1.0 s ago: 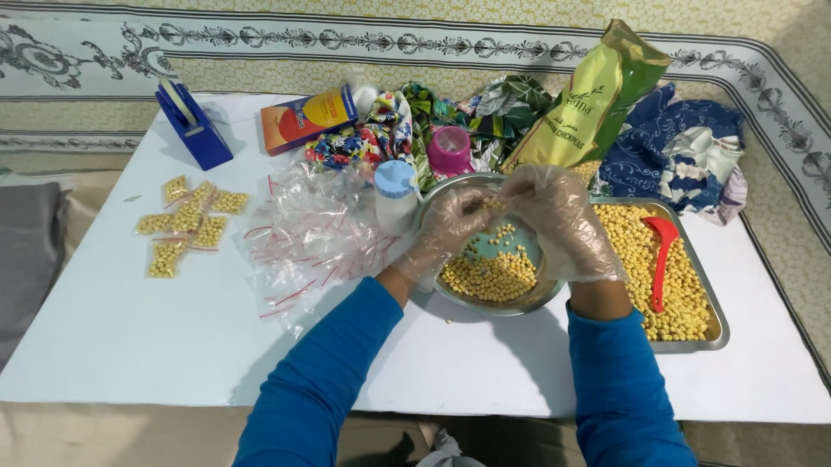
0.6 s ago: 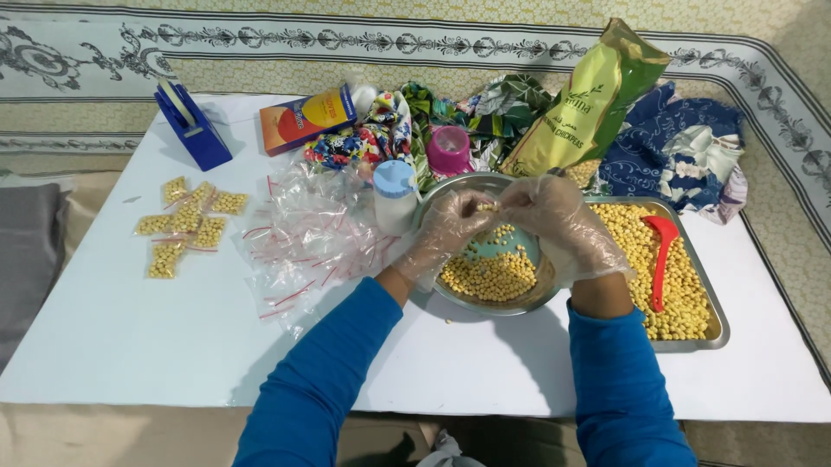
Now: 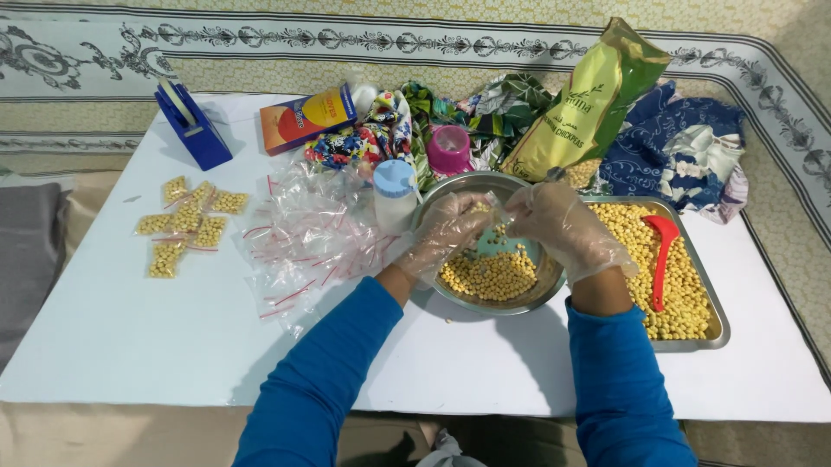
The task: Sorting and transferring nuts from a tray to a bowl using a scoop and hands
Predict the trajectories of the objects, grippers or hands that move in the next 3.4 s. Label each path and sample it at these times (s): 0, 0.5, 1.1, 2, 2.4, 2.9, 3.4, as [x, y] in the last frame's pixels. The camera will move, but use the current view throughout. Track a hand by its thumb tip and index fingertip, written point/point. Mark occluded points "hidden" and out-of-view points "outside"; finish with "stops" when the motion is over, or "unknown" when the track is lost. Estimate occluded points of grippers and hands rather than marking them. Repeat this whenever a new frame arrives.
small clear zip bag of chickpeas: [483, 214] [480, 223] [484, 239] stops
left hand: [494, 213]/[491, 206] [493, 220]/[487, 218] [497, 210]/[497, 198] [495, 219]/[492, 224] [493, 220]/[490, 214] [490, 215]/[488, 219] [488, 216]/[486, 212]
right hand: [506, 231]/[504, 214] [504, 227]/[502, 213] [495, 219]/[497, 216] [498, 231]/[486, 200] [504, 229]/[489, 196] [483, 219]/[485, 198] [498, 205]/[497, 188]

